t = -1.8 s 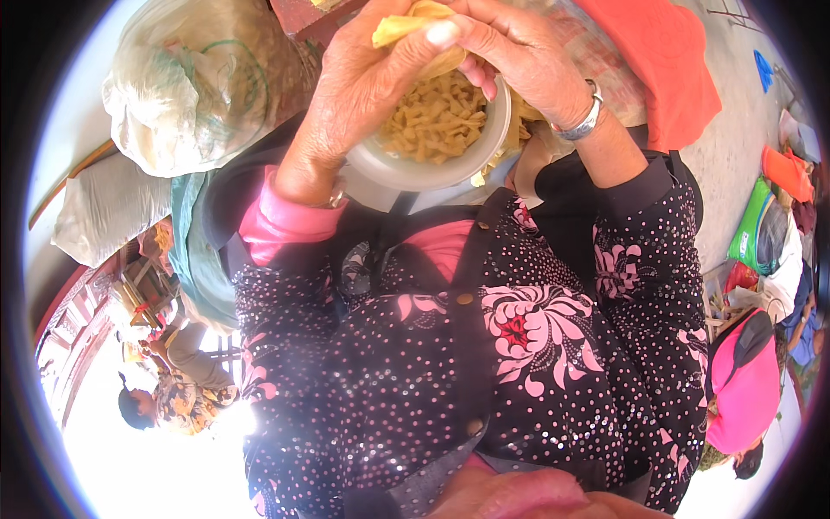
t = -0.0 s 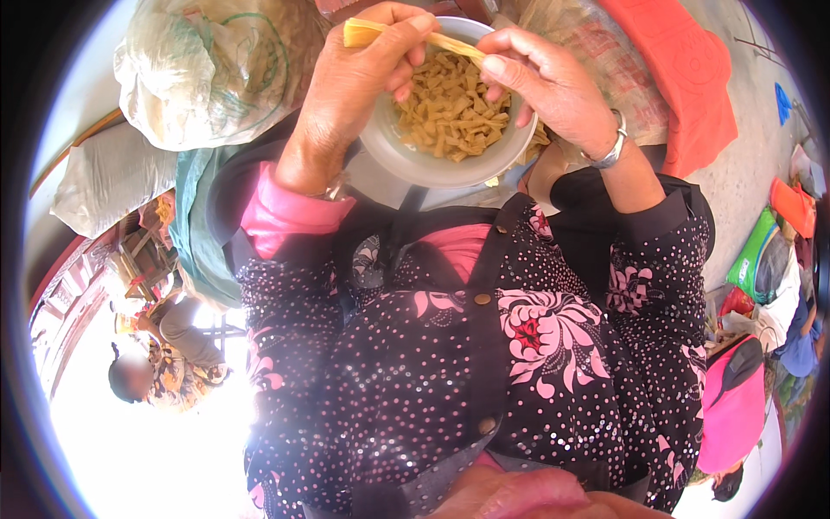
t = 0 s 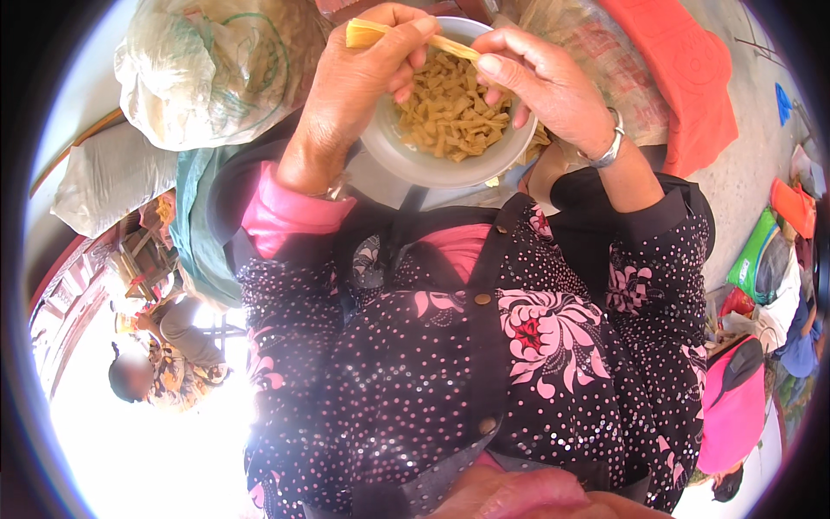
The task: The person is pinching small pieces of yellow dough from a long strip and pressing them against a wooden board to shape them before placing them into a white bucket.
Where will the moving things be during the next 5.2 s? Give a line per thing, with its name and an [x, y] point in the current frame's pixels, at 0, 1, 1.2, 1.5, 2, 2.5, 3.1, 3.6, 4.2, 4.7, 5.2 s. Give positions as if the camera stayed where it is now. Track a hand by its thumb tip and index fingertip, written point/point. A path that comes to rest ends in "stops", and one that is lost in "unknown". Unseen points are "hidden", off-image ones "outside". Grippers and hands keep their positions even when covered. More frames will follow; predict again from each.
long yellow dough strip: [447, 45] outside [531, 25] [419, 59] [401, 191] [486, 118] [457, 102] [453, 132] [450, 133] [455, 136] [468, 112]
small yellow dough piece: hidden outside [376, 4] hidden hidden hidden hidden hidden hidden hidden hidden
left hand: [422, 19]/[436, 29] outside outside/[368, 1] [460, 81]/[483, 105] [463, 88]/[478, 97] [452, 125]/[465, 129] [442, 111]/[449, 101] [440, 118]/[459, 98] [477, 127]/[487, 92] [418, 88]/[490, 101] [379, 65]/[452, 75]
right hand: [484, 56]/[476, 67] outside outside [471, 78]/[457, 81] [436, 205]/[427, 199] [490, 131]/[498, 122] [476, 109]/[469, 129] [477, 126]/[466, 138] [485, 119]/[474, 114] [505, 120]/[510, 131] [520, 131]/[517, 129]

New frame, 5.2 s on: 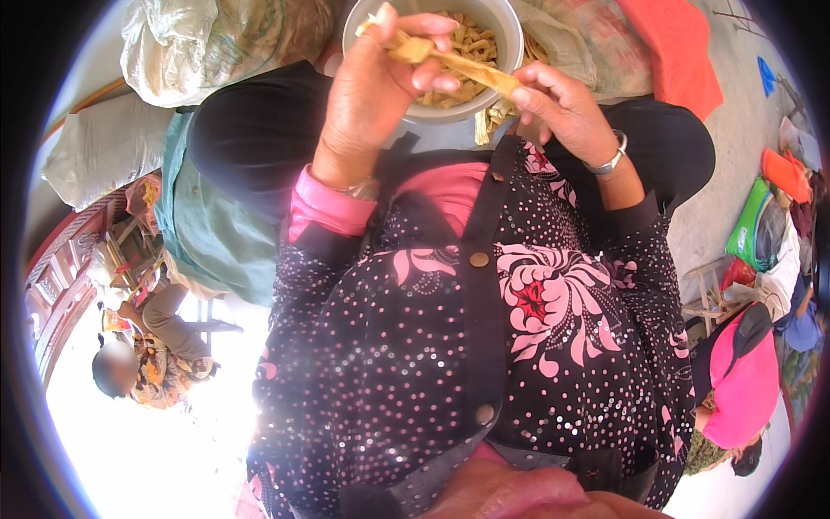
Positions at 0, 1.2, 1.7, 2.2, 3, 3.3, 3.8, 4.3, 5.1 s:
long yellow dough strip: [460, 65] outside hidden outside outside outside outside hidden hidden
left hand: [376, 12]/[447, 27] outside unknown
right hand: [513, 88]/[509, 89] outside unknown

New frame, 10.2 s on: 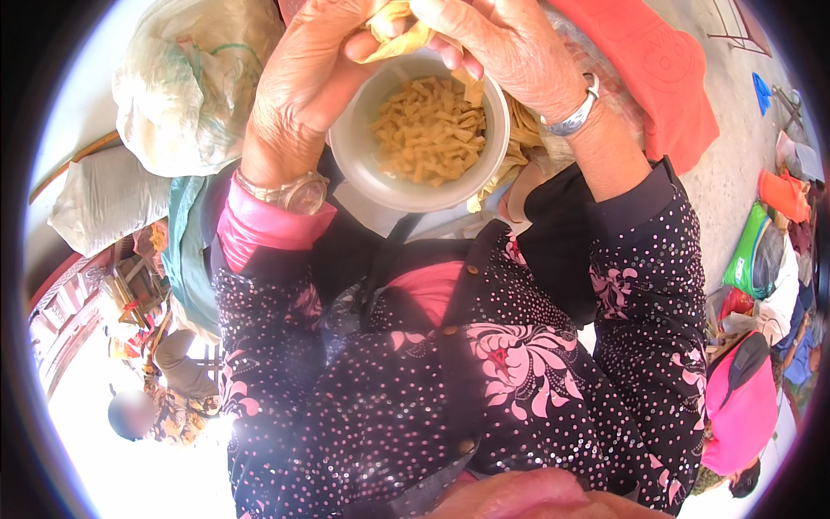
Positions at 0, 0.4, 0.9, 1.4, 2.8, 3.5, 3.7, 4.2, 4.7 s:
long yellow dough strip: [399, 34] [410, 17] [404, 52] [416, 22] outside [312, 165] [440, 64] [428, 11] [420, 32]
left hand: outside [438, 13]/outside outside outside outside [392, 67]/[418, 75] [419, 50]/[448, 72] [388, 14]/[418, 13] [397, 19]/[426, 29]
right hand: outside/[415, 15] outside/[420, 19] [443, 11]/[427, 1] [479, 35]/[492, 54] outside [366, 147]/[373, 136] [365, 178]/[372, 166] [435, 46]/[404, 70] [432, 11]/outside

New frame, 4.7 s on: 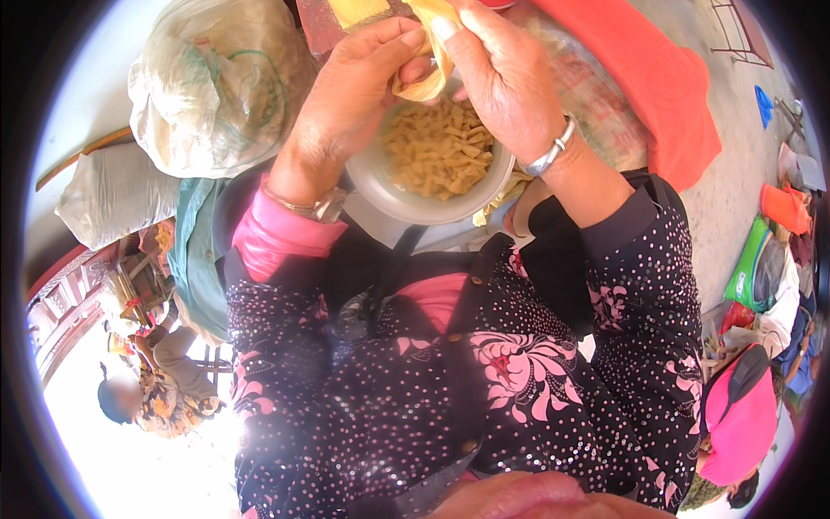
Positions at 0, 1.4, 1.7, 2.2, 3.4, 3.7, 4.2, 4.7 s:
long yellow dough strip: [433, 49] [424, 35] [427, 48] [432, 40] [414, 49] [417, 50] [431, 51] [428, 51]
left hand: [412, 36]/[438, 46] [392, 27]/[411, 4] [390, 40]/[410, 18] [416, 35]/[438, 14] [337, 6]/[428, 7] [396, 10]/[454, 32] [397, 35]/[411, 35] [368, 37]/[384, 34]
right hand: [446, 30]/[433, 13] [451, 22]/[439, 25] [452, 31]/[441, 42] [454, 29]/[433, 46] [480, 48]/[473, 47] [455, 65]/[463, 57] [459, 67]/[471, 62] [487, 68]/[497, 60]

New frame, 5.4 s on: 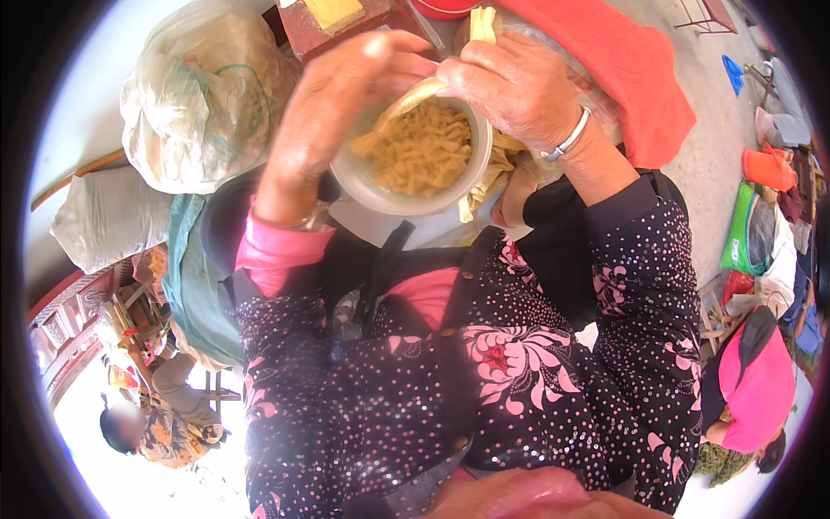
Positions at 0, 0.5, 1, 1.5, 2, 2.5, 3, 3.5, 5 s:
long yellow dough strip: [415, 97] [420, 110] [457, 96] [450, 98] [450, 96] [462, 96] [460, 99] [456, 102] [459, 109]
left hand: [382, 39]/[419, 47] [432, 96]/[462, 98] [453, 102]/[473, 88] [445, 99]/[454, 100] [443, 93]/[453, 84] [461, 96]/[456, 101] [464, 112]/[466, 105] [462, 117]/[465, 107] [453, 108]/[461, 97]
right hand: [456, 89]/[446, 77] [460, 89]/[436, 70] [460, 106]/[439, 64] [444, 111]/[443, 114] [460, 108]/[460, 116] [466, 111]/[475, 110] [467, 110]/[473, 101] [461, 117]/[463, 105] [468, 99]/[452, 89]

